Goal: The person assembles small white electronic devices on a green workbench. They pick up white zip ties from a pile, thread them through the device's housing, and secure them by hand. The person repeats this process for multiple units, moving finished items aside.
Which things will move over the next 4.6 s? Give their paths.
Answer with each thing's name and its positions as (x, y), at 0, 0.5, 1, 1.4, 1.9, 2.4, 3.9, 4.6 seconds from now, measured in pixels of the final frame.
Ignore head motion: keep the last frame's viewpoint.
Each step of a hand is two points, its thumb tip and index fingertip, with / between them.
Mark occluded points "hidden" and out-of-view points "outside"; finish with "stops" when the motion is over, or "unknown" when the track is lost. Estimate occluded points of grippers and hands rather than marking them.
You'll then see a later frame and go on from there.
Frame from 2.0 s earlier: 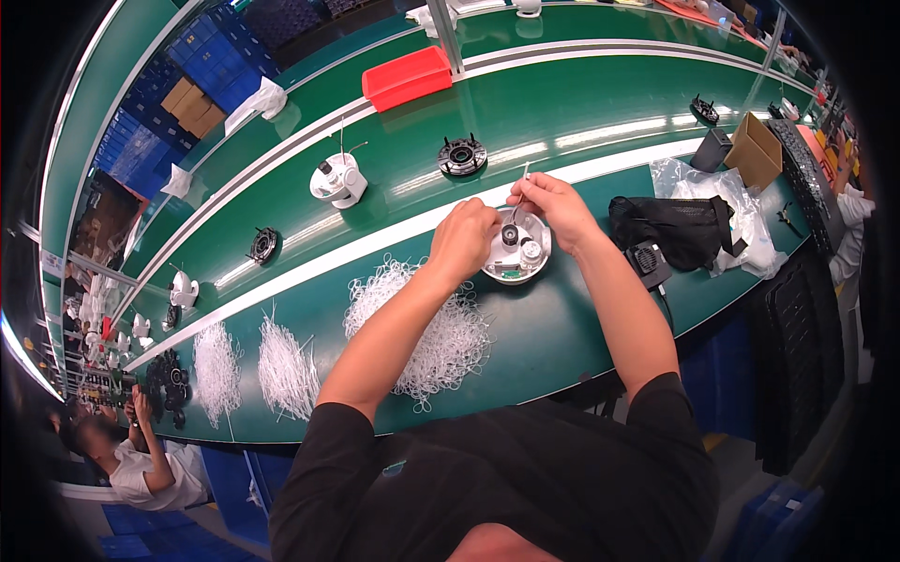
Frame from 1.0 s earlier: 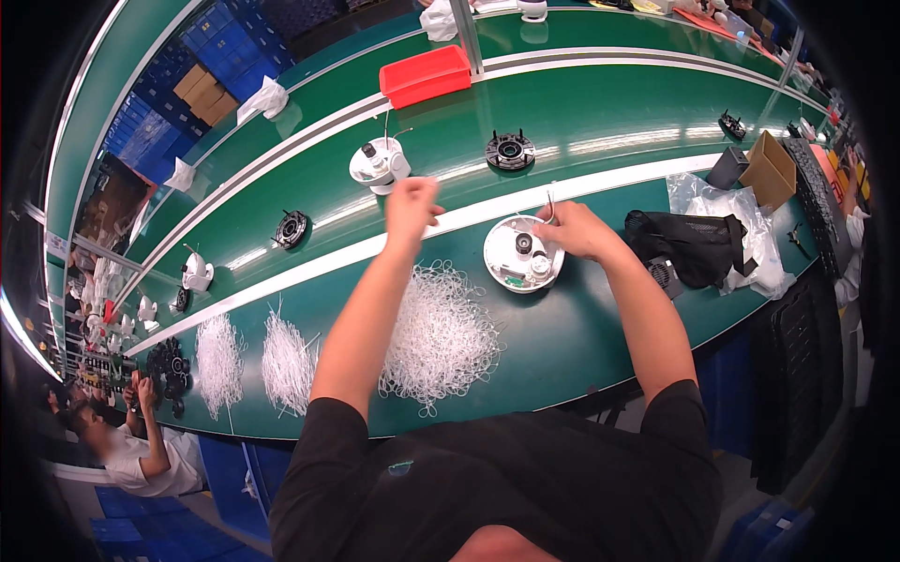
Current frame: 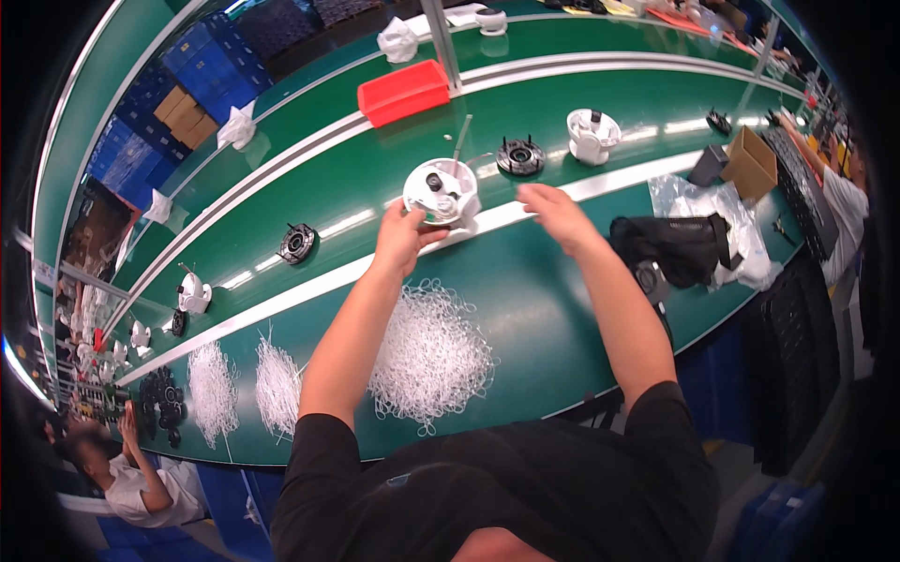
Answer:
white round device: (442, 192) (524, 289) (528, 292) (537, 295) (559, 301) (559, 301) (530, 289) (504, 154)
white zip tie: hidden hidden hidden (468, 291) (481, 224) (495, 231) (494, 240) hidden
left hand: (423, 212)/(423, 195) (497, 265)/(499, 264) (466, 306)/(463, 296) (466, 296)/(461, 287) (475, 227)/(471, 222) (495, 237)/(492, 230) (478, 244)/(468, 243) (465, 160)/(465, 169)
right hand: (521, 190)/(517, 189) (527, 223)/(520, 218) (533, 225)/(520, 216) (528, 228)/(520, 225) (510, 233)/(503, 226) (507, 233)/(502, 231) (510, 245)/(511, 235) (541, 215)/(543, 208)

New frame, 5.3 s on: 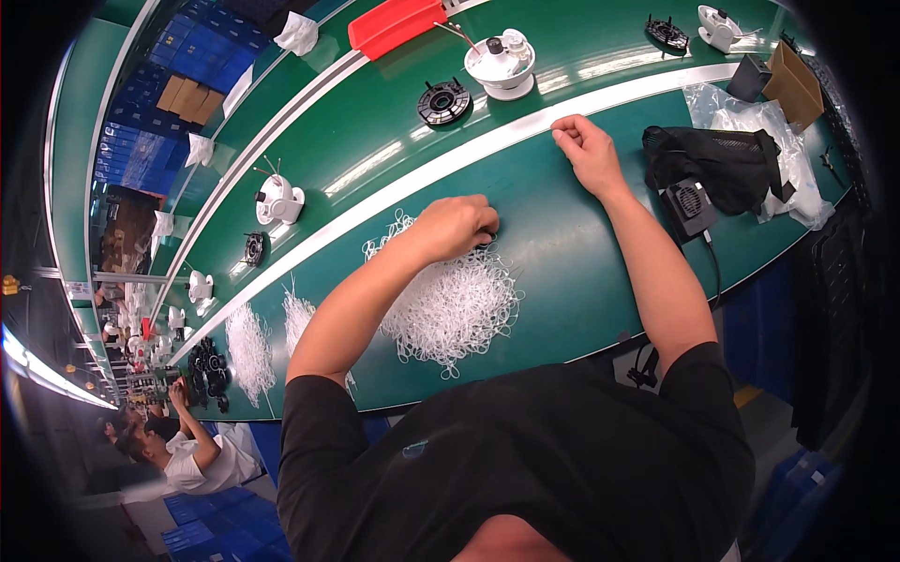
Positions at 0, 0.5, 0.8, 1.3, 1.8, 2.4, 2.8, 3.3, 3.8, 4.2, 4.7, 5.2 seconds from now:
white round device: (278, 201) (278, 201) (278, 201) (278, 201) (306, 170) (486, 185) (501, 193) (499, 194) (498, 196) (500, 196) stops
white zip tie: hidden hidden (458, 203) hidden hidden hidden (448, 168) (477, 145) (483, 142) (494, 145) (494, 146) (502, 154)
left hand: (486, 241)/(487, 228) (488, 232)/(484, 223) (456, 199)/(446, 200) (282, 200)/(293, 204) (313, 178)/(320, 177) (466, 192)/(470, 190) (447, 169)/(441, 164) (469, 148)/(464, 139) (467, 144)/(475, 133) (486, 150)/(492, 140) (489, 147)/(489, 150) (490, 163)/(494, 156)
right hand: (556, 133)/(555, 130) (556, 133)/(556, 132) (561, 134)/(561, 132) (554, 137)/(555, 135) (540, 135)/(540, 127) (512, 136)/(509, 130) (511, 144)/(504, 137) (501, 150)/(496, 147) (506, 152)/(502, 150) (506, 154)/(501, 153) (506, 152)/(502, 147) (516, 126)/(509, 134)

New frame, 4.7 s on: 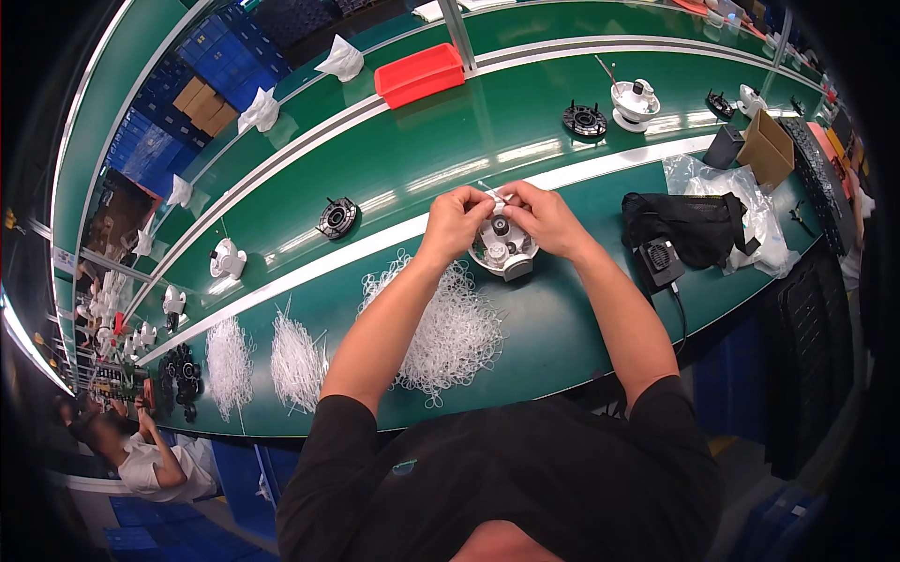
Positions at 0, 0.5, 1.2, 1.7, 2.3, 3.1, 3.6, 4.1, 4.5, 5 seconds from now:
white round device: (502, 240) (506, 240) (504, 241) (505, 227) (476, 138) (533, 122) (628, 104) stops
white round device: (226, 260) (226, 260) (226, 260) (226, 260) (226, 260) (226, 260) (226, 260) (226, 260) (226, 260) (294, 211)
white zip tie: hidden hidden hidden hidden hidden (444, 391) (424, 371) (330, 271) hidden hidden
left hand: (492, 202)/(491, 204) (490, 216)/(495, 210) (487, 209)/(484, 207) (471, 209)/(471, 217) (456, 153)/(455, 161) (433, 405)/(436, 400) (421, 367)/(416, 365) (321, 270)/(323, 268) (272, 227)/(279, 233) (327, 215)/(332, 212)
right hand: (507, 207)/(504, 202) (518, 186)/(510, 192) (518, 214)/(517, 204) (550, 187)/(547, 187) (540, 198)/(540, 196) (539, 203)/(539, 198) (537, 207)/(537, 201) (539, 208)/(540, 202) (542, 208)/(544, 204) (515, 212)/(517, 196)

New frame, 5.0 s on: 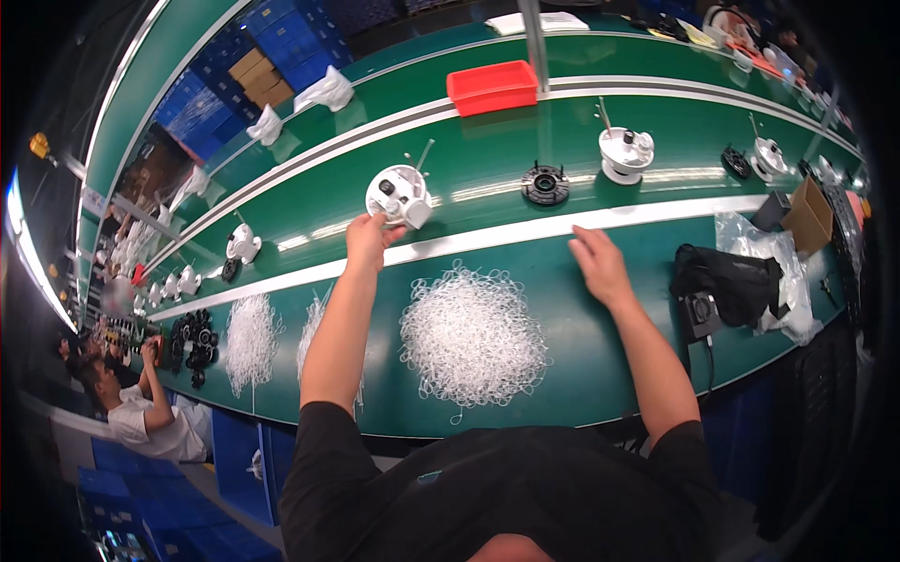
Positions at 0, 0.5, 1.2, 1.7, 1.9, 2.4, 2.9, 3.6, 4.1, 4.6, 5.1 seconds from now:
white round device: (398, 198) (583, 262) (611, 290) (594, 280) (594, 281) (598, 281) (593, 282) (593, 280) (592, 278) (615, 278) (557, 177)
white zip tie: hidden hidden (541, 231) (551, 223) (547, 213) (559, 232) (562, 237) (569, 242) (566, 242) hidden hidden
left hand: (383, 213)/(388, 212) (539, 266)/(537, 262) (536, 231)/(536, 221) (544, 222)/(543, 219) (540, 218)/(537, 215) (552, 239)/(554, 235) (557, 246)/(555, 241) (559, 254)/(554, 251) (545, 245)/(539, 241) (544, 268)/(540, 270) (509, 180)/(508, 182)
right hand: (574, 243)/(576, 228) (585, 234)/(585, 225) (576, 235)/(568, 230) (562, 238)/(561, 237) (564, 239)/(562, 238) (566, 240)/(565, 240) (569, 238)/(566, 235) (575, 258)/(572, 248) (584, 260)/(584, 252) (603, 230)/(596, 228) (598, 234)/(596, 230)

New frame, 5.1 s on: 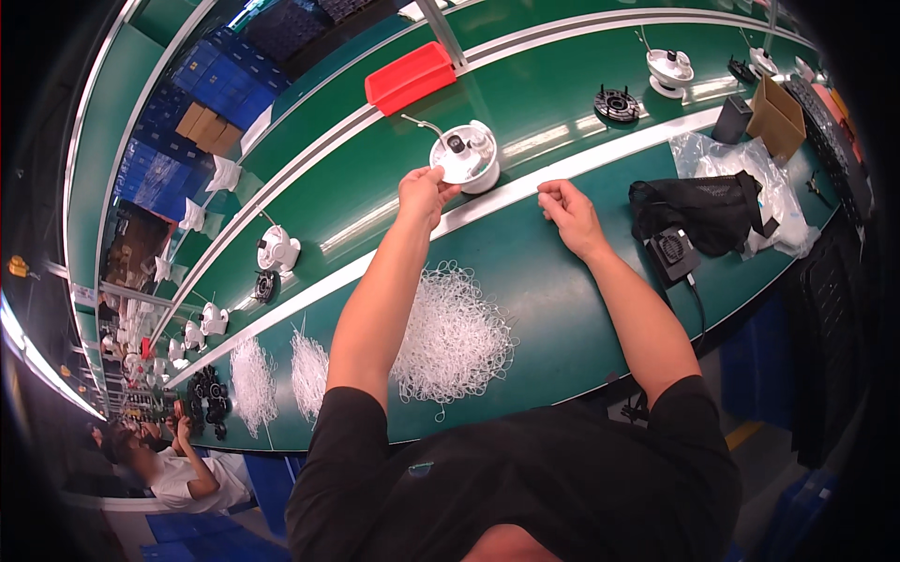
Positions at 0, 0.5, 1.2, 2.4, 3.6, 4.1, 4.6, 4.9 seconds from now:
white round device: (465, 157) (616, 90) stops
white round device: (277, 250) (277, 250) (277, 250) (343, 217) (486, 296) stops
white zip tie: hidden (469, 266) (441, 238) hidden (469, 204) (491, 215) (499, 227) (492, 219)
left hand: (440, 166)/(442, 167) (468, 259)/(463, 247) (439, 240)/(431, 238) (367, 221)/(372, 215) (460, 209)/(459, 200) (490, 224)/(488, 218) (488, 236)/(488, 231) (488, 236)/(490, 230)
right hand: (542, 196)/(541, 192) (542, 200)/(539, 195) (553, 192)/(549, 187) (490, 218)/(487, 199) (497, 219)/(494, 217) (499, 219)/(493, 213) (511, 200)/(505, 200) (505, 224)/(506, 217)

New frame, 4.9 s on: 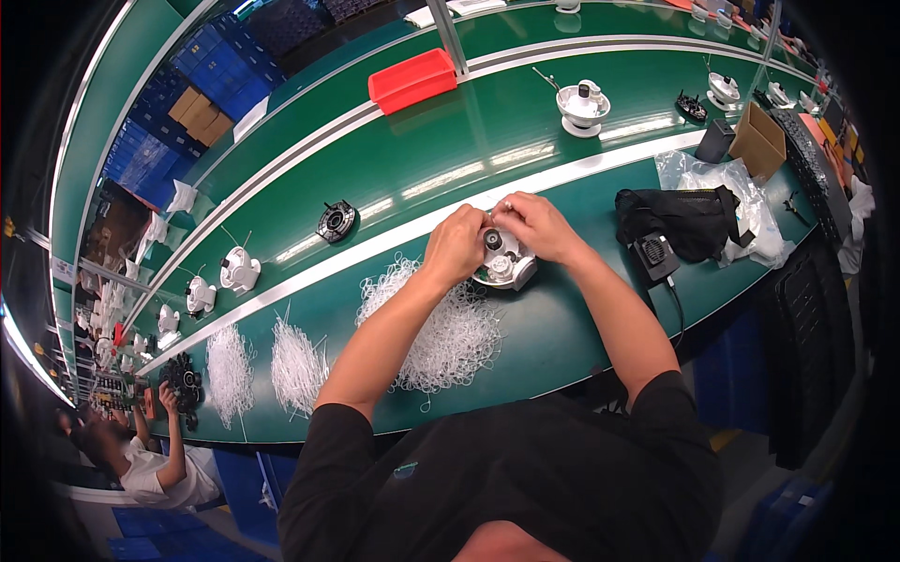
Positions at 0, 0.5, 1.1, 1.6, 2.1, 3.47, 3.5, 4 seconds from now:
white round device: (502, 253) (505, 249) (506, 207) (445, 140) (456, 134) stops
white round device: (239, 270) (239, 270) (239, 270) (239, 270) (239, 270) (239, 270) (239, 270) (295, 226)
left hand: (484, 231)/(486, 226) (476, 222)/(471, 221) (467, 212)/(471, 216) (421, 158)/(421, 169) (441, 263)/(435, 253) (309, 223)/(313, 223) (290, 225)/(294, 224) (306, 227)/(312, 228)
right hand: (502, 220)/(502, 215) (516, 229)/(516, 222) (536, 202)/(538, 194) (535, 208)/(535, 203) (534, 209)/(534, 204) (538, 210)/(538, 205) (537, 210)/(538, 205) (526, 217)/(525, 204)

